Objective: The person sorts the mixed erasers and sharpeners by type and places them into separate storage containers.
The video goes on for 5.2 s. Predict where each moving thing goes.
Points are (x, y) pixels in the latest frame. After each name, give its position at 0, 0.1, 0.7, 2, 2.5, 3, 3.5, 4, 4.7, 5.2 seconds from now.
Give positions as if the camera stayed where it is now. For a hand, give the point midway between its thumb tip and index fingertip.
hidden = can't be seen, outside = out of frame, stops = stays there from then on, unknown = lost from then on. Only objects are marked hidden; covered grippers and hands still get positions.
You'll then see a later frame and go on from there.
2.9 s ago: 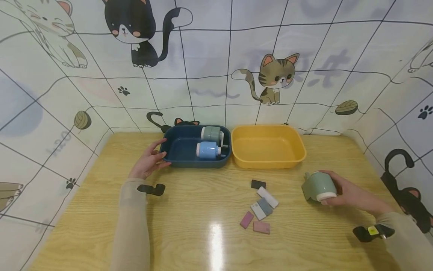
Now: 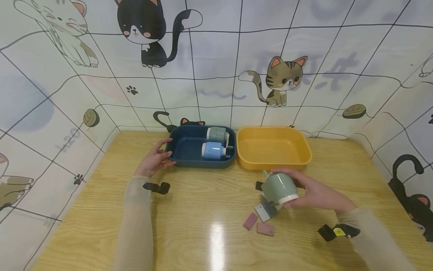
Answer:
gray-green pencil sharpener: (279, 189) (276, 188) (259, 180) (227, 171) (214, 163) (203, 159) (197, 156) (193, 151) (187, 143) (190, 145)
right hand: (282, 188) (278, 187) (261, 180) (226, 171) (214, 163) (202, 159) (195, 156) (191, 152) (185, 142) (189, 144)

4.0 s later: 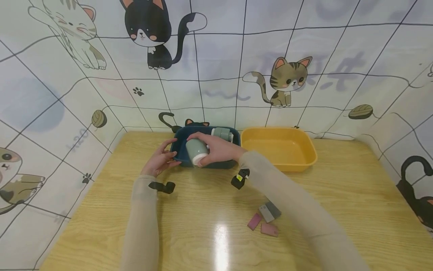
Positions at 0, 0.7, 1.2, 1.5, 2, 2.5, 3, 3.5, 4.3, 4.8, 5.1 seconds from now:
gray-green pencil sharpener: (197, 151) (192, 143) (195, 145) (194, 149) (196, 150) stops
right hand: (195, 152) (190, 143) (193, 144) (194, 148) (196, 149) (196, 148) (209, 142) (220, 142) (228, 146) (240, 155) (246, 164)

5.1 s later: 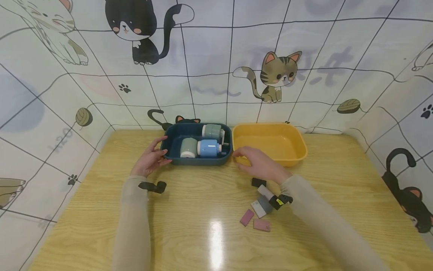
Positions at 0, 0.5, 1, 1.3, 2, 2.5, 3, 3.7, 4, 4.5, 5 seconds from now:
right hand: (238, 161) (244, 169) (249, 177) (254, 183) (266, 192) (272, 195) (271, 195) (271, 197) (271, 196) (271, 194) (269, 190)

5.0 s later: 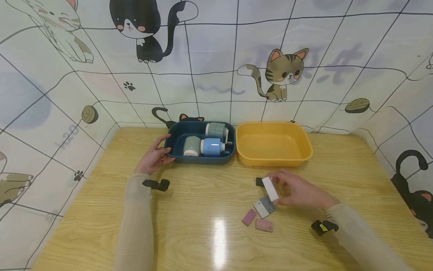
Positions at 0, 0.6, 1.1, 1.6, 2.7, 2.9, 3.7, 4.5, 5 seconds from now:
long white eraser: (270, 189) (268, 181) (268, 175) (268, 168) (267, 151) (265, 148) (259, 142) (253, 136) (252, 134)
right hand: (273, 191) (270, 182) (271, 176) (271, 170) (270, 152) (269, 149) (261, 144) (257, 138) (255, 135)

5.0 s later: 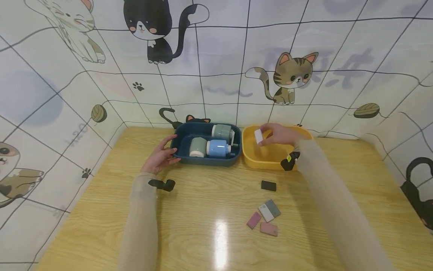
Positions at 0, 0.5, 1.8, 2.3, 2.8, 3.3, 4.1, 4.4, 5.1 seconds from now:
long white eraser: (259, 136) (252, 142) (254, 147) stops
right hand: (262, 138) (255, 143) (258, 144) (258, 143) (264, 147) (260, 150) (264, 178) (267, 186) (272, 188)

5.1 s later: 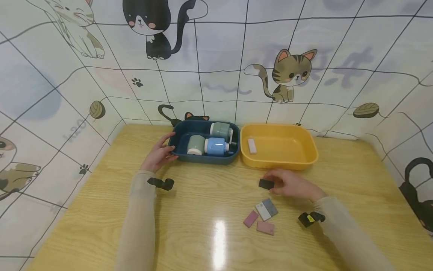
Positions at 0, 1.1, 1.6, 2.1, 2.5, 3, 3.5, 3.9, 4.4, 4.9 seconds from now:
black eraser: (267, 184) (267, 182) (265, 180) (265, 172) (265, 161) (263, 149) (262, 137) (261, 126) (261, 129) (262, 133)
right hand: (270, 186) (269, 186) (268, 182) (269, 174) (269, 163) (267, 151) (266, 138) (265, 129) (264, 129) (266, 134)

